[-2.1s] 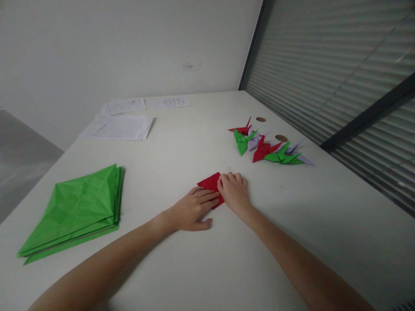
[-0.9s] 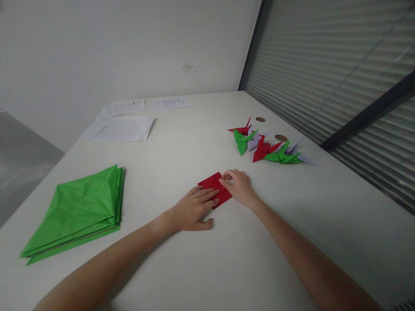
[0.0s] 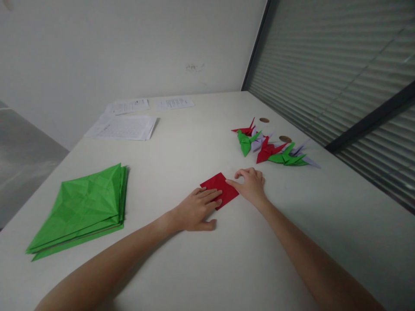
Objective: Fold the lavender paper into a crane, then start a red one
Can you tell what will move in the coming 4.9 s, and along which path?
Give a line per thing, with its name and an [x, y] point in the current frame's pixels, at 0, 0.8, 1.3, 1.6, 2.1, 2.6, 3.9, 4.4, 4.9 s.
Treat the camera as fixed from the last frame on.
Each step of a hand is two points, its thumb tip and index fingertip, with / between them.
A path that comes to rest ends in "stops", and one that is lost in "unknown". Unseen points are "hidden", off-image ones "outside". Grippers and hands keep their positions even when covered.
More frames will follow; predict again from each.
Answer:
red origami paper: [220, 190] [211, 188] [218, 193] stops
left hand: [215, 224]/[223, 204] [218, 216]/[216, 198] [217, 219]/[217, 204] [217, 220]/[216, 204] [216, 219]/[216, 193] stops
right hand: [228, 178]/[236, 179] [221, 188]/[216, 187] [223, 183]/[226, 180] [222, 184]/[222, 183] [224, 186]/[213, 186] [224, 190]/[211, 188] [221, 191]/[210, 189] stops

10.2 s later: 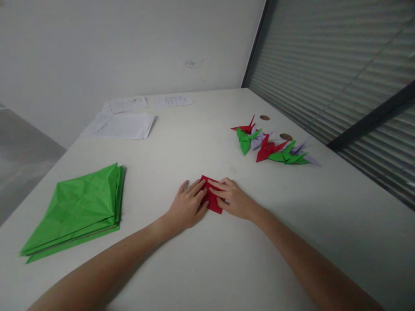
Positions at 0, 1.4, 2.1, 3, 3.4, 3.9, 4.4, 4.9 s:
left hand: [207, 201]/[209, 193] [208, 202]/[209, 193] [208, 202]/[211, 191] [209, 198]/[210, 191] [209, 198]/[210, 191] [209, 198]/[210, 191] [209, 198]/[209, 190] [208, 198]/[211, 185]

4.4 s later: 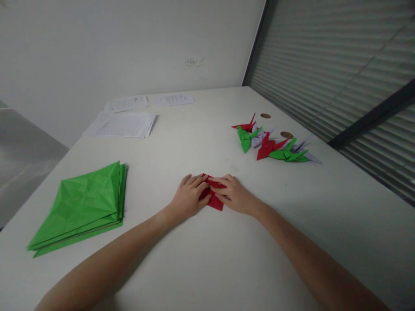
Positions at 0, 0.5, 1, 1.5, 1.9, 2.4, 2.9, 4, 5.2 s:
left hand: [209, 196]/[210, 187] [209, 195]/[212, 182] [210, 196]/[212, 182] [210, 195]/[214, 181] [209, 195]/[213, 181] [210, 195]/[213, 181] [211, 198]/[217, 192] [216, 208]/[217, 194] [209, 203]/[210, 194]
right hand: [216, 193]/[207, 191] [216, 194]/[207, 190] [216, 194]/[207, 191] [215, 195]/[208, 191] [213, 209]/[213, 193] [217, 211]/[217, 198] [222, 199]/[219, 202] [215, 205]/[215, 198] [218, 190]/[221, 194]

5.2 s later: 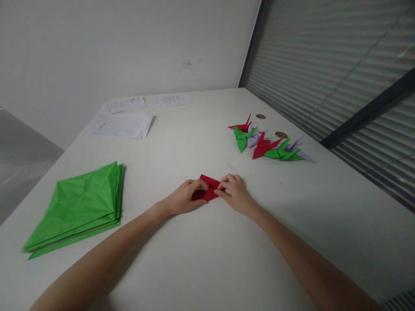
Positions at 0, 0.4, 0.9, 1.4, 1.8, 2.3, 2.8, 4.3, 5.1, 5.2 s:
red origami paper: [208, 188] [208, 188] [208, 188] [209, 188] [209, 188] [209, 188] [208, 188] [217, 200] [214, 196] [213, 196]
left hand: [206, 201]/[207, 193] [203, 198]/[205, 203] [202, 200]/[205, 200] [206, 197]/[208, 200] [207, 200]/[208, 199] [207, 200]/[208, 201] [208, 201]/[208, 200] [212, 207]/[212, 208] [210, 204]/[217, 185] [211, 205]/[215, 186]
right hand: [215, 189]/[218, 192] [215, 189]/[219, 192] [215, 190]/[219, 193] [215, 190]/[221, 194] [216, 190]/[223, 194] [218, 189]/[224, 191] [213, 204]/[210, 202] [221, 187]/[220, 189] [218, 189]/[213, 179] [220, 187]/[217, 181]

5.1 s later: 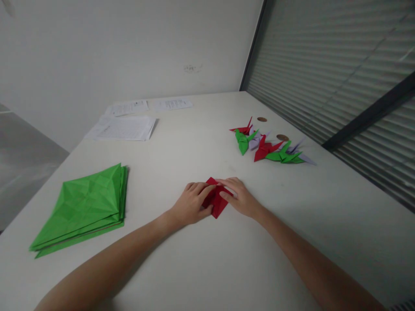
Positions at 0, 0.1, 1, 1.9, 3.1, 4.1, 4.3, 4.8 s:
red origami paper: [216, 198] [215, 198] [213, 198] [213, 199] [210, 221] [213, 185] stops
left hand: [212, 205]/[218, 187] [213, 206]/[217, 188] [212, 215]/[214, 196] [203, 200]/[213, 190] [205, 207]/[206, 212] [202, 193]/[208, 195] [203, 195]/[207, 198] [211, 202]/[207, 200]
right hand: [220, 191]/[214, 181] [222, 188]/[218, 183] [226, 203]/[222, 199] [221, 200]/[214, 192] [216, 205]/[222, 213] [229, 193]/[221, 190] [228, 195]/[217, 192] [225, 197]/[218, 197]

